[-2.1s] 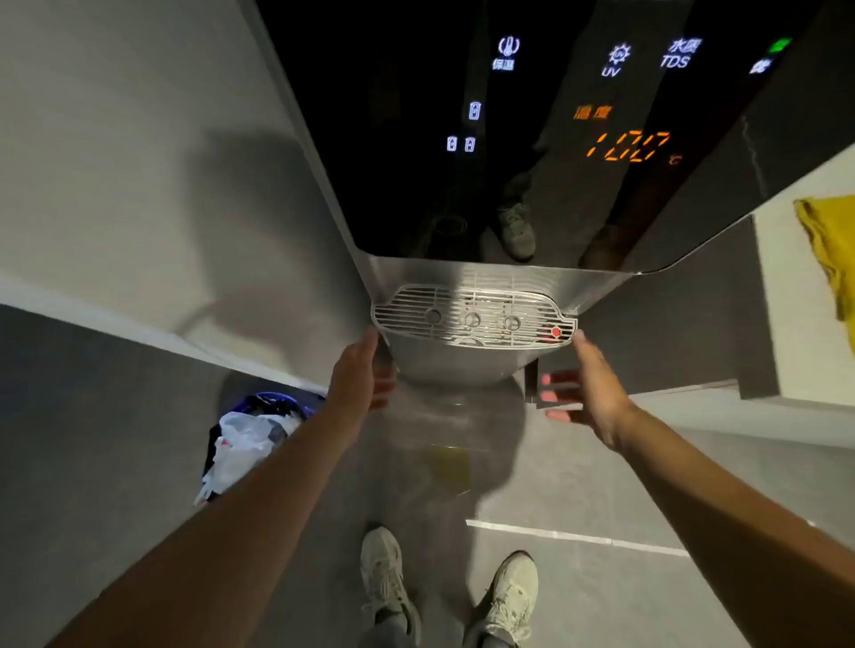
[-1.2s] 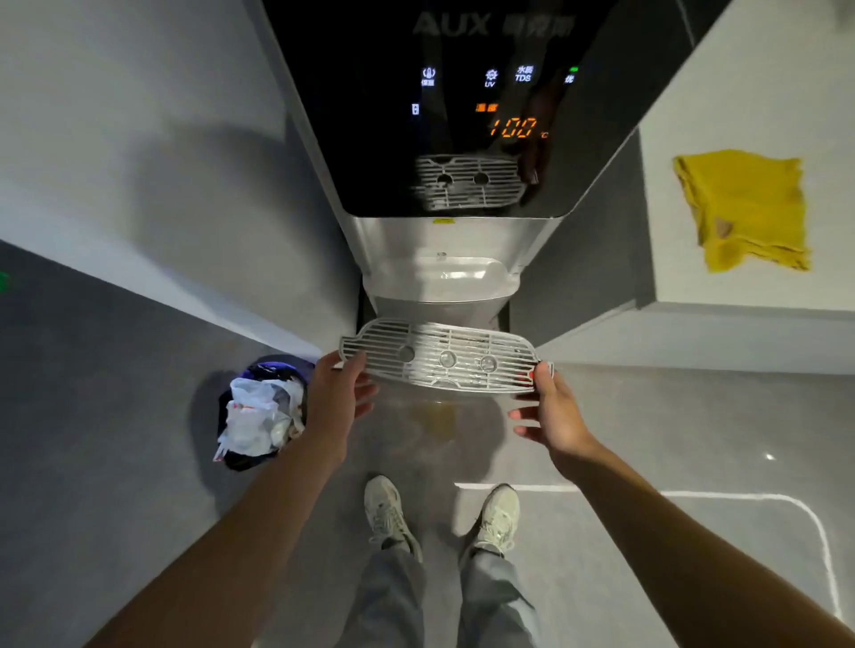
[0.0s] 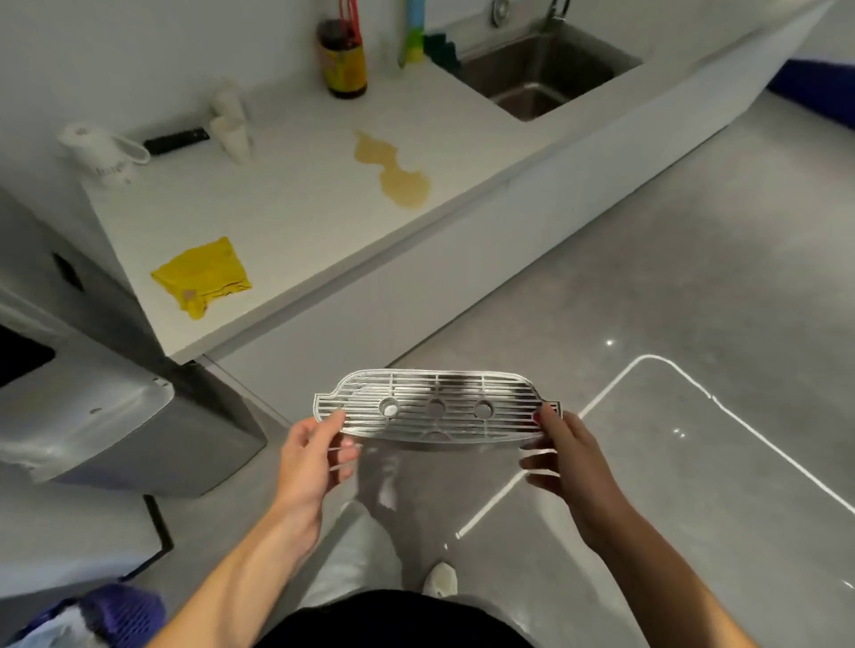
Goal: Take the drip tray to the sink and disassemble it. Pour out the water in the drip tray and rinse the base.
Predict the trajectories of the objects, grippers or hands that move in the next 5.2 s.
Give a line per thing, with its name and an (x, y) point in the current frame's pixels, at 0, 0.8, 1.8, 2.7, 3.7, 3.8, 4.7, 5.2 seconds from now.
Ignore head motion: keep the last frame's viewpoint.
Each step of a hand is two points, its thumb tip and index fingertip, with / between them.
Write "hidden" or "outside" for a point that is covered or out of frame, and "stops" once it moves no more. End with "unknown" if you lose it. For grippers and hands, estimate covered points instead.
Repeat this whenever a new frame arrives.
slotted drip tray grid: (437, 406) (638, 213) (660, 52) outside (558, 3) (557, 2) outside (620, 4)
gray drip tray base: (437, 426) (626, 236) (651, 78) (591, 29) (547, 48) (545, 49) (549, 53) (559, 48)
left hand: (346, 414)/(333, 428) (566, 203)/(551, 213) (599, 71)/(593, 80) (557, 25)/(559, 37) (513, 46)/(520, 52) (512, 48)/(519, 52) (523, 46)/(521, 57) (537, 33)/(531, 53)
right hand: (543, 408)/(529, 423) (710, 247)/(691, 259) (710, 63)/(696, 76) (614, 5)/(608, 17) (556, 25)/(555, 31) (556, 24)/(552, 31) (602, 13)/(606, 19) (609, 31)/(611, 31)

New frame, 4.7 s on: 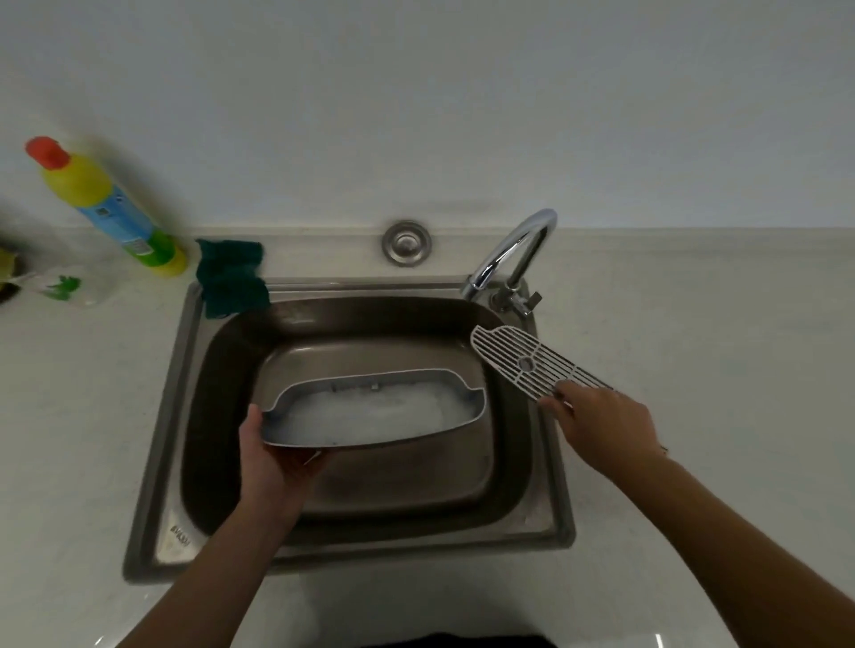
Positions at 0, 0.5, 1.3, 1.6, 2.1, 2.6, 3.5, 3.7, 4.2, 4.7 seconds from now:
slotted drip tray grid: (564, 383) (598, 411) (589, 398) stops
gray drip tray base: (374, 410) (376, 430) (341, 401) (322, 369) (339, 384) (391, 360) (444, 351) (471, 355) (435, 369) (366, 355)
left hand: (264, 404)/(293, 399) (261, 423)/(289, 417) (296, 372)/(292, 365) (331, 394)/(305, 337) (248, 354)/(260, 348) (279, 346)/(301, 351) (337, 344)/(359, 355) (381, 355)/(396, 370) (328, 330)/(342, 348) (249, 347)/(264, 353)
right hand: (544, 397)/(559, 406) (572, 415)/(585, 411) (528, 464)/(526, 468) (512, 458)/(508, 462) (523, 394)/(524, 397) (532, 296)/(542, 316) (556, 318)/(531, 367) (571, 317)/(557, 369) (551, 360)/(521, 400) (469, 336)/(458, 346)

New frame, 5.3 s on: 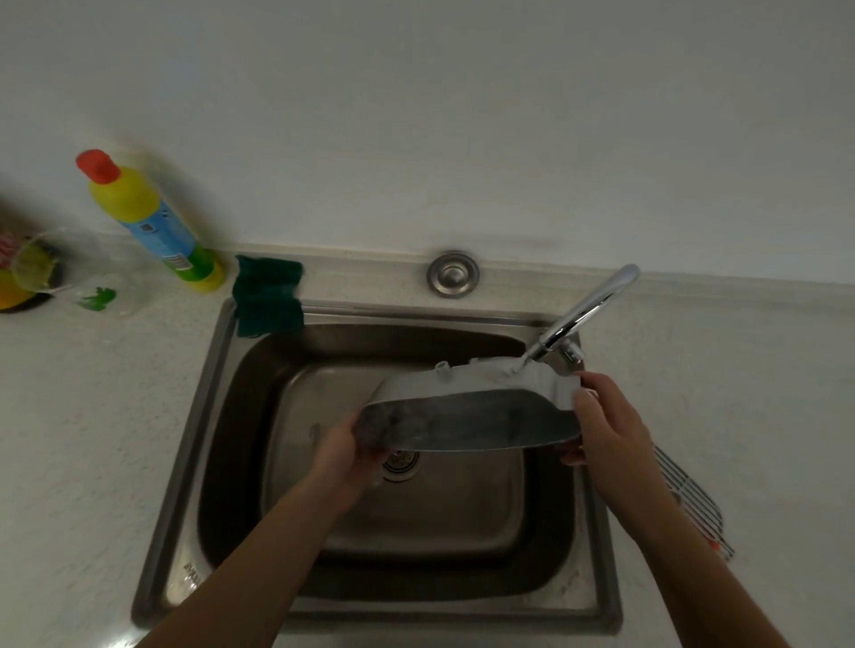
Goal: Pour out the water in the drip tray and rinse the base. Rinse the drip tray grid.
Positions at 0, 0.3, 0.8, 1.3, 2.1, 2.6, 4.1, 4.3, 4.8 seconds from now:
slotted drip tray grid: (684, 494) (684, 494) (684, 494) (684, 494) (684, 494) (684, 494) (375, 496) (356, 486) (325, 487)
gray drip tray base: (468, 408) (484, 401) (442, 398) (449, 405) (386, 382) (368, 392) (112, 428) (76, 415) (98, 415)
left hand: (367, 413)/(383, 409) (370, 396)/(386, 390) (333, 387)/(331, 353) (339, 424)/(362, 425) (367, 386)/(328, 329) (382, 416)/(360, 342) (76, 519)/outside (44, 500)/outside (88, 505)/(23, 523)
right hand: (573, 390)/(558, 385) (600, 415)/(594, 396) (555, 414)/(538, 407) (557, 373)/(552, 354) (505, 392)/(513, 372) (555, 341)/(550, 341) (469, 489)/(459, 468) (459, 491)/(447, 469) (438, 489)/(422, 474)

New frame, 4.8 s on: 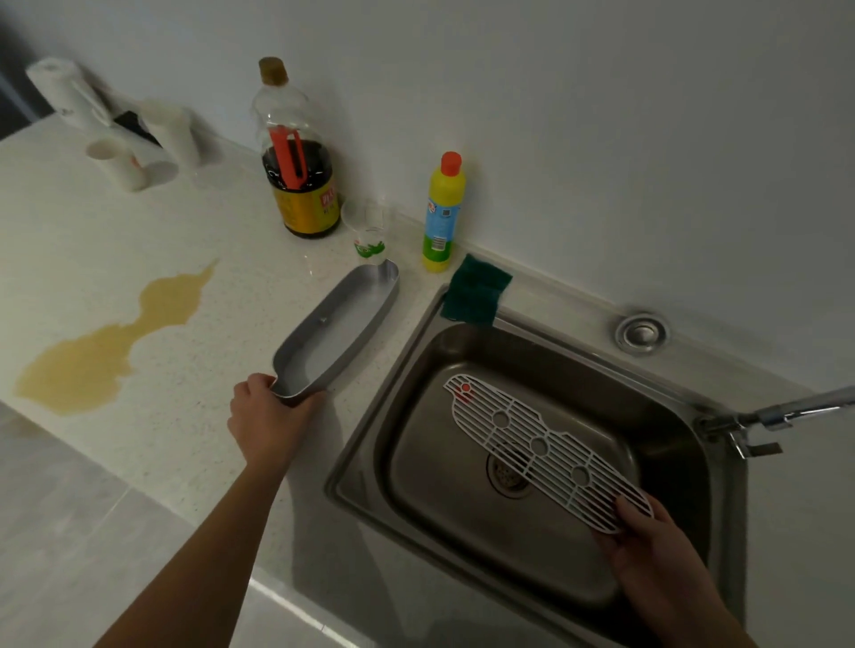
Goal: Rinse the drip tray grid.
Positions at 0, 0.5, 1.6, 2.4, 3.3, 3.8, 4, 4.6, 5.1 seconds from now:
slotted drip tray grid: (542, 452) (635, 465) (760, 425) (764, 433) (718, 435) (777, 469) (721, 457) (713, 447) (720, 425)
left hand: (322, 391)/(276, 384) (496, 388)/(492, 381) (564, 386)/(580, 384) (552, 396)/(563, 387) (527, 406)/(542, 407) (614, 416)/(611, 413) (619, 449)/(614, 430) (636, 445)/(653, 433) (557, 414)/(561, 411)
right hand: (610, 503)/(602, 483) (683, 523)/(675, 499) (758, 468)/(720, 486) (750, 504)/(756, 481) (768, 490)/(740, 485) (792, 565)/(783, 541) (710, 562)/(705, 544) (688, 439)/(686, 433) (734, 477)/(718, 470)

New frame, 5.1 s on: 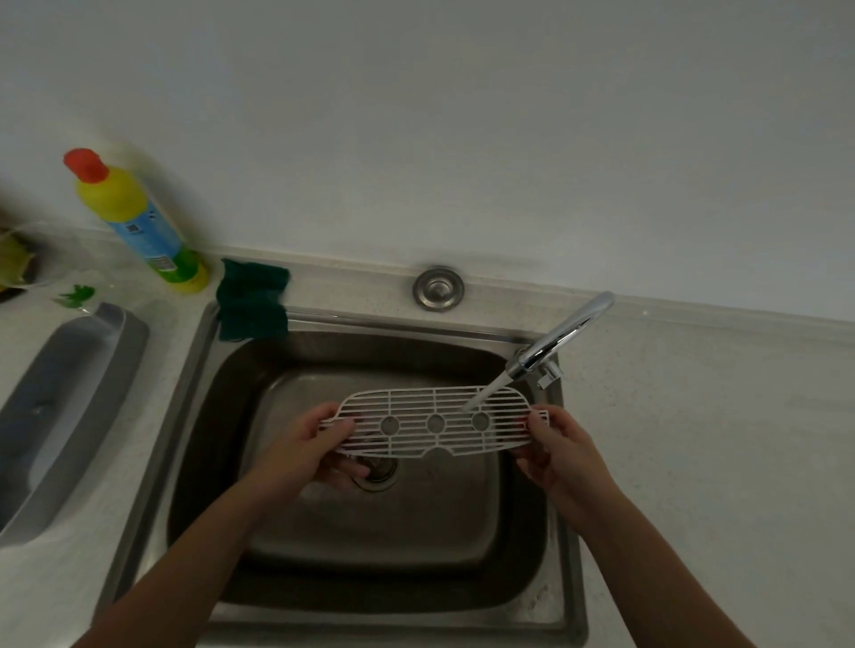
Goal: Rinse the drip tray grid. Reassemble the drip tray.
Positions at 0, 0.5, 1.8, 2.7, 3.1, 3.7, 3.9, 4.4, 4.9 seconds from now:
slotted drip tray grid: (436, 421) (394, 422) (295, 474) (311, 533) (332, 487) (354, 467) (346, 491) (332, 571) (324, 566)
gray drip tray base: (64, 417) (64, 417) (64, 417) (64, 417) (57, 417) (159, 435) (219, 499) (350, 564) (349, 561)
left hand: (350, 421)/(361, 412) (312, 445)/(320, 465) (238, 472)/(242, 494) (170, 524)/(197, 550) (37, 495)/outside (104, 533)/(22, 479) (164, 592)/(115, 501) (249, 616)/(195, 508) (236, 621)/(183, 509)
right hand: (530, 417)/(517, 415) (495, 380)/(479, 385) (491, 482)/(491, 457) (376, 582)/(392, 463) (346, 568)/(407, 491) (384, 564)/(418, 490) (393, 594)/(425, 473) outside/(419, 489) outside/(405, 478)

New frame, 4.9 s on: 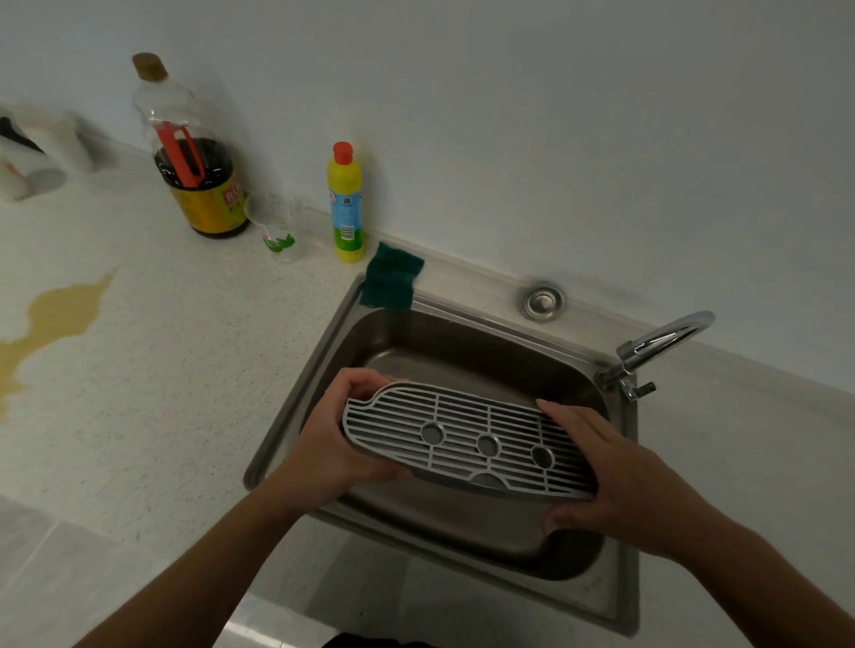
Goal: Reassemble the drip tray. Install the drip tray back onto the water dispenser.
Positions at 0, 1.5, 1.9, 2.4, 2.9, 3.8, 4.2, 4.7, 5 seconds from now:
slotted drip tray grid: (474, 440) (479, 431) (476, 433) (462, 422) (453, 452) outside outside outside outside
gray drip tray base: (465, 468) (455, 453) (455, 453) (459, 450) (449, 485) outside outside outside outside
left hand: (412, 455)/(388, 373) (415, 457)/(389, 377) (419, 457)/(394, 376) (390, 451)/(372, 373) (349, 421)/(363, 404) outside unknown
right hand: (540, 529)/(537, 400) (466, 446)/(490, 455) (459, 448)/(479, 456) (560, 429)/(551, 432) (554, 473)/(534, 474) outside outside outside outside

